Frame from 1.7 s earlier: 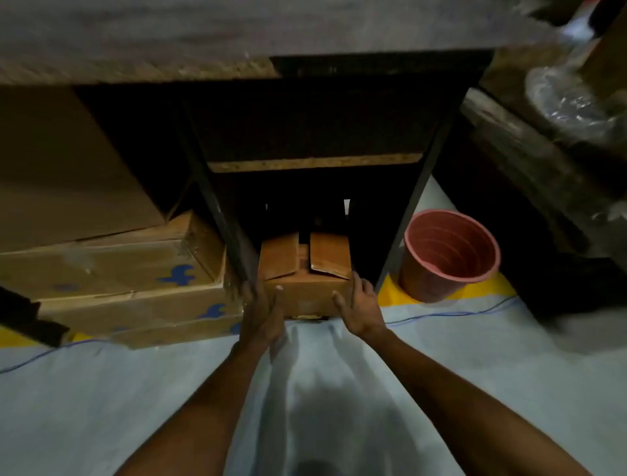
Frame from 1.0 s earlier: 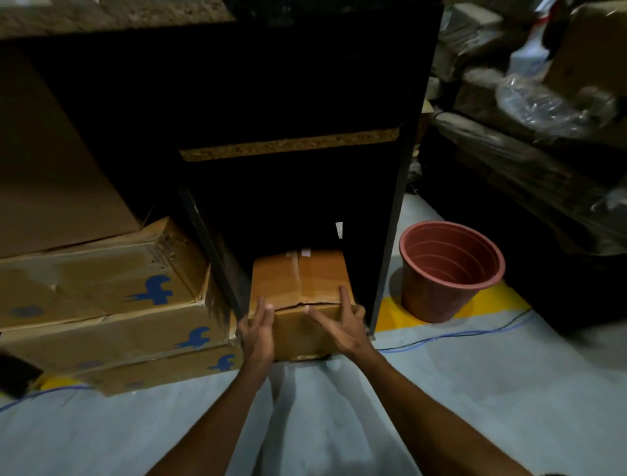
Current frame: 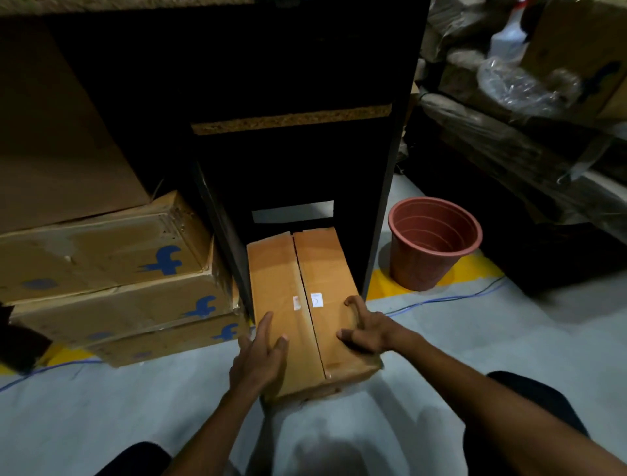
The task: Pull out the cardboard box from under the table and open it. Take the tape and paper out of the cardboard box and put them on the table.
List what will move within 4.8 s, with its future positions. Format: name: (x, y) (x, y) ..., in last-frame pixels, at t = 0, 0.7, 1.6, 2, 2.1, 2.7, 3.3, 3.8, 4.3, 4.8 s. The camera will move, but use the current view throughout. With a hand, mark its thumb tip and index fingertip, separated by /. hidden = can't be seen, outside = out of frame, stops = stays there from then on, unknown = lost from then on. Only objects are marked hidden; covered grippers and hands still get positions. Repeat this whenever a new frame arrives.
small brown cardboard box: (310, 314) (322, 345) (331, 359) (319, 363) (312, 362) (317, 368) (324, 367) (324, 362) (325, 366) (326, 357)
left hand: (283, 332)/(266, 309) (305, 349)/(277, 320) (336, 365)/(293, 310) (287, 359)/(274, 304) (268, 360)/(257, 307) (239, 364)/(213, 337) (292, 353)/(276, 314) (278, 359)/(269, 321) (289, 351)/(288, 326) (321, 370)/(328, 377)
right hand: (339, 329)/(351, 303) (329, 334)/(360, 293) (325, 326)/(362, 290) (324, 328)/(344, 282) (326, 327)/(340, 280) (343, 315)/(341, 275) (383, 316)/(386, 280) (376, 342)/(389, 316) (374, 333)/(386, 314) (356, 370)/(346, 372)

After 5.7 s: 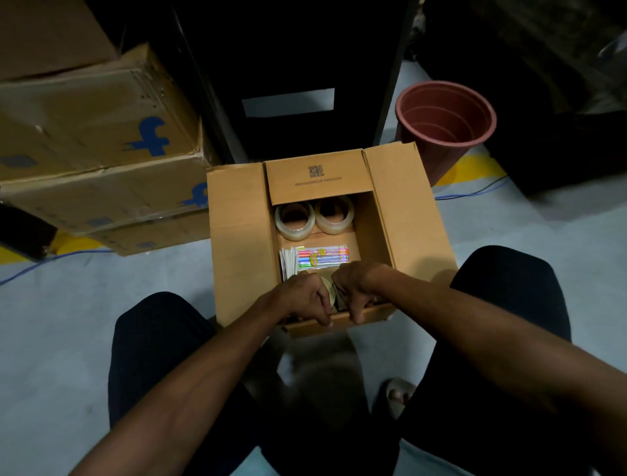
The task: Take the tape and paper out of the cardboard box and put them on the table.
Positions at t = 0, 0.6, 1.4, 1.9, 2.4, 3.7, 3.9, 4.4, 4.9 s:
white label roll: hidden (352, 289) (352, 289) (352, 289) (352, 289) (347, 290) (346, 290) (342, 282) (340, 268)
left hand: (330, 326)/(329, 316) (307, 263)/(308, 252) (271, 235)/(266, 207) (272, 236)/(266, 207) (271, 236)/(265, 208) (327, 303)/(318, 269) (331, 302)/(315, 268) (331, 300)/(307, 268) (332, 294)/(305, 270)
right hand: (361, 323)/(358, 304) (338, 266)/(334, 234) (327, 196)/(322, 142) (328, 189)/(321, 143) (326, 189)/(322, 144) (352, 302)/(352, 290) (347, 304)/(348, 284) (346, 288)/(346, 264) (338, 292)/(346, 245)

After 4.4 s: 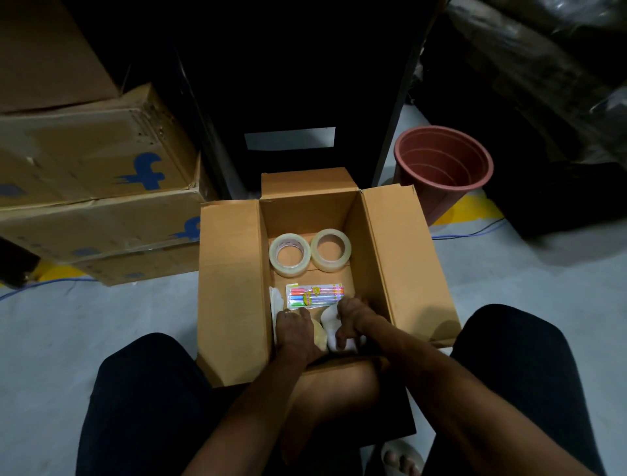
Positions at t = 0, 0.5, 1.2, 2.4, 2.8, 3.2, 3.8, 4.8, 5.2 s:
yellow label roll: (310, 335) (313, 333) (310, 332) (283, 195) hidden hidden outside outside outside
white label roll: (337, 327) (335, 312) (330, 305) (417, 33) hidden hidden outside outside outside
left hand: (325, 346)/(301, 309) (325, 339)/(298, 311) (318, 346)/(300, 312) (435, 221)/(228, 101) unknown
right hand: (341, 333)/(341, 306) (332, 338)/(342, 286) (331, 337)/(337, 288) (455, 91)/outside unknown

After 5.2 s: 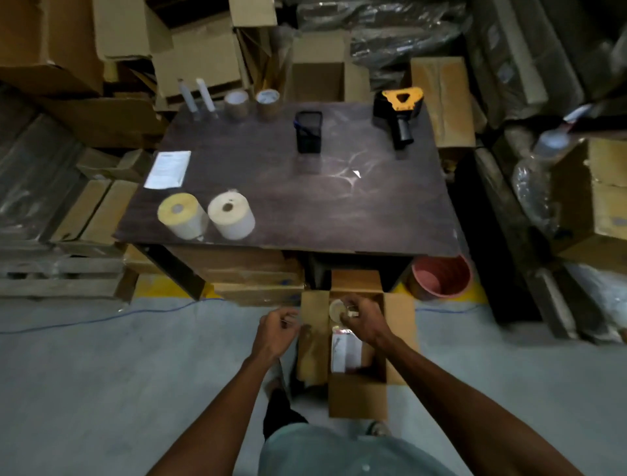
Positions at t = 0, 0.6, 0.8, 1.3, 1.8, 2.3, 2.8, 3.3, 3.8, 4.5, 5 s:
clear tape roll with printed core: (340, 312) (340, 312) (340, 312) (340, 312) (343, 311) (346, 320) (352, 327) (340, 285) (300, 222) (290, 216) (285, 216)
clear tape roll with brown core: (364, 312) (364, 312) (364, 312) (364, 312) (362, 311) (368, 319) (386, 324) (388, 284) (347, 220) (339, 218) (340, 219)
left hand: (291, 323)/(298, 319) (364, 360)/(364, 348) (357, 358)/(354, 341) (353, 329)/(342, 310) (345, 324)/(343, 299) (354, 338)/(345, 307) (369, 350)/(349, 305) (361, 312)/(329, 259) (316, 233)/(287, 196) (306, 231)/(283, 190) (328, 279)/(328, 261)
right hand: (342, 318)/(343, 305) (380, 354)/(381, 349) (372, 343)/(376, 338) (362, 321)/(367, 312) (356, 323)/(362, 300) (366, 326)/(369, 303) (383, 345)/(389, 302) (388, 314)/(396, 253) (339, 240)/(355, 196) (329, 236)/(348, 191) (359, 253)/(379, 220)

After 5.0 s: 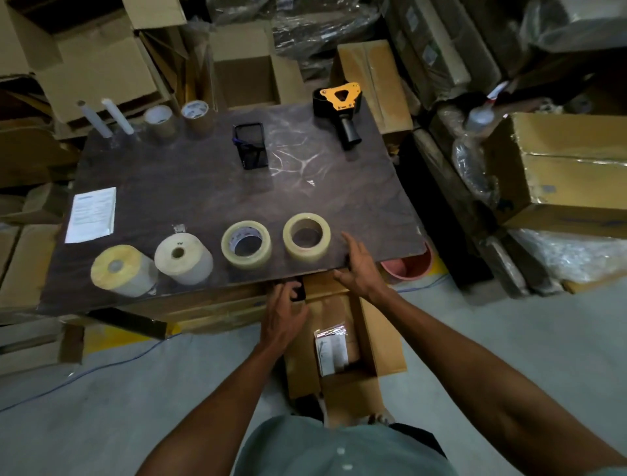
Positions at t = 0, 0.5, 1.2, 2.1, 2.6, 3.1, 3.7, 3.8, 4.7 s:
stack of printed paper slips: (332, 353) (332, 353) (332, 353) (329, 350) (328, 351) (339, 344) (356, 336) (358, 332) (397, 278)
left hand: (307, 308)/(302, 289) (357, 361)/(356, 353) (343, 366)/(339, 363) (332, 355)/(327, 358) (329, 357)/(326, 358) (336, 348)/(325, 346) (349, 345)/(344, 334) (350, 342)/(342, 331) (384, 292)/(382, 276)
right hand: (333, 274)/(346, 235) (385, 353)/(385, 337) (353, 363)/(355, 354) (336, 364)/(335, 358) (334, 357)/(336, 354) (348, 348)/(349, 341) (364, 334)/(372, 326) (364, 332)/(376, 319) (418, 278)/(413, 262)

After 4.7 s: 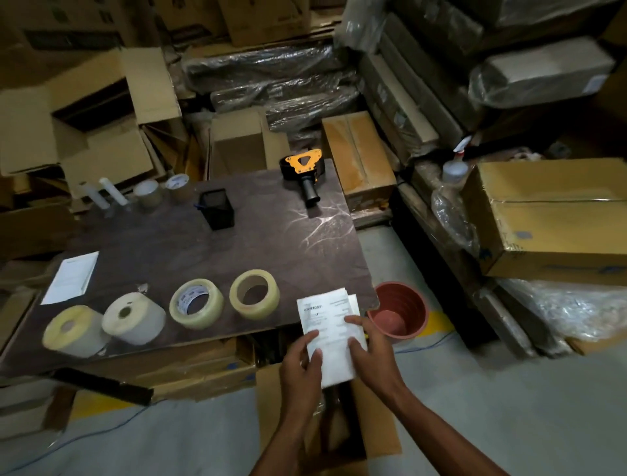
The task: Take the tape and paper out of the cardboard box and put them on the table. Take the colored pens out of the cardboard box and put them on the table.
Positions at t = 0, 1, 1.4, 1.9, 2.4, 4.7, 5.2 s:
stack of printed paper slips: (331, 336) (312, 280) (316, 280) (315, 282) (316, 284) hidden hidden
left hand: (317, 351)/(316, 333) (307, 295)/(288, 267) (307, 302)/(288, 274) (307, 312)/(297, 287) (320, 394)/(308, 371) unknown
right hand: (351, 336)/(346, 318) (324, 279)/(329, 257) (332, 283)/(336, 266) (337, 292)/(334, 274) (354, 365)/(350, 350) unknown

